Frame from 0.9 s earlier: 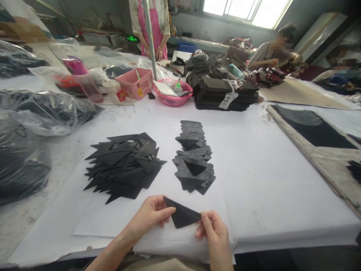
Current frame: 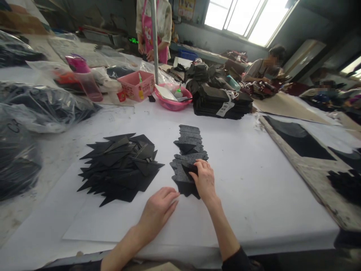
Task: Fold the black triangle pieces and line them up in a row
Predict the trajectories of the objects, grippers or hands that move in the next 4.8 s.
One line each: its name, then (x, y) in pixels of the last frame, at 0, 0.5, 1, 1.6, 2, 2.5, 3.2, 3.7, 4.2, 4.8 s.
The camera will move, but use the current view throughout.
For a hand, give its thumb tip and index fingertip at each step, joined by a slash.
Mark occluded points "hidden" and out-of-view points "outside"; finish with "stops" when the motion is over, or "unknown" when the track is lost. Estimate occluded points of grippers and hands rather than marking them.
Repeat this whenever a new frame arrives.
black triangle fabric piece: (191, 171) (196, 197) (191, 221) (190, 223) (190, 223) (190, 224) (190, 224) (190, 224) (180, 220) (182, 221)
left hand: (177, 199)/(181, 197) (178, 194)/(183, 188) (182, 211)/(183, 214) (184, 210)/(184, 210) (182, 209)/(186, 206) (182, 210)/(185, 209) (181, 210)/(185, 207) (180, 209)/(184, 207) (175, 204)/(178, 201) (174, 208)/(181, 204)
right hand: (193, 169)/(192, 165) (198, 194)/(199, 189) (194, 221)/(194, 210) (195, 217)/(192, 213) (195, 218)/(192, 213) (195, 219)/(189, 210) (194, 218)/(189, 210) (195, 219)/(188, 210) (186, 212)/(181, 206) (190, 220)/(186, 215)

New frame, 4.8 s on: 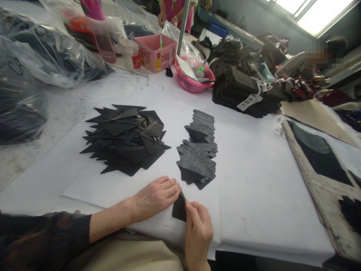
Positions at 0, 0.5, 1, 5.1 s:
left hand: (174, 194)/(182, 192) (176, 196)/(183, 192) (179, 200)/(184, 196) unknown

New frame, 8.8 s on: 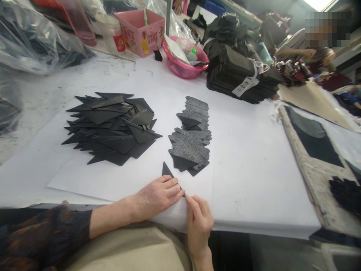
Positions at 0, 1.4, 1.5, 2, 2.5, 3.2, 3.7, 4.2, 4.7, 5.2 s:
black triangle fabric piece: (170, 178) (171, 178) (170, 178) (171, 179) (171, 179) (172, 185) (174, 186) (172, 186) (175, 197) (171, 199)
left hand: (178, 195)/(184, 192) (178, 196)/(186, 193) (178, 196)/(185, 193) (177, 197)/(186, 193) (175, 194)/(180, 191) (165, 184)/(173, 181) (164, 184)/(173, 181) (163, 181)/(169, 180) (173, 186)/(174, 189) (161, 188)/(157, 192)
right hand: (190, 203)/(186, 198) (191, 205)/(186, 196) (191, 206)/(186, 197) (195, 209)/(188, 199) (188, 204)/(183, 194) (185, 203)/(181, 191) (185, 198)/(189, 197) (185, 195)/(186, 194) (189, 197)/(190, 193) (194, 194)/(190, 196)

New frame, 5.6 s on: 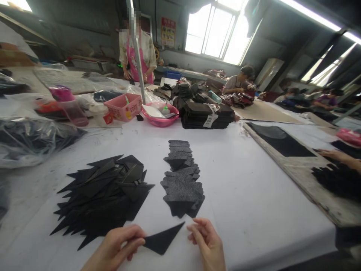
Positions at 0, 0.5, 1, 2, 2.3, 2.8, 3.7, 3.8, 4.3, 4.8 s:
black triangle fabric piece: (162, 240) (107, 180) stops
black triangle fabric piece: (180, 208) (177, 205) (177, 202) (178, 206) (188, 220) (189, 252) (181, 258) (180, 258) stops
left hand: (142, 237)/(141, 244) (115, 218)/(119, 206) (168, 206)/(172, 194) (172, 211)/(172, 194) (173, 214)/(172, 194) (169, 204)/(168, 195) (174, 236)/(172, 238) (172, 237)/(176, 232) (171, 240)/(174, 241) (171, 239)/(173, 241)
right hand: (194, 225)/(193, 223) (181, 208)/(180, 197) (181, 207)/(178, 197) (186, 204)/(182, 204) (196, 216)/(194, 216) (195, 250)/(191, 231) (183, 245)/(180, 239) (183, 245)/(180, 240) (184, 247)/(178, 243) (184, 248)/(177, 240)

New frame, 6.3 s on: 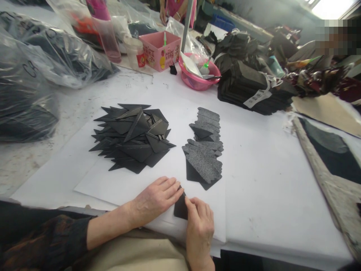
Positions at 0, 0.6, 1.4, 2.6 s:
left hand: (176, 196)/(183, 191) (180, 200)/(186, 196) (184, 207)/(191, 202) (191, 218)/(195, 214)
right hand: (190, 207)/(185, 199) (193, 209)/(190, 204) (199, 221)/(195, 214) (204, 230)/(199, 224)

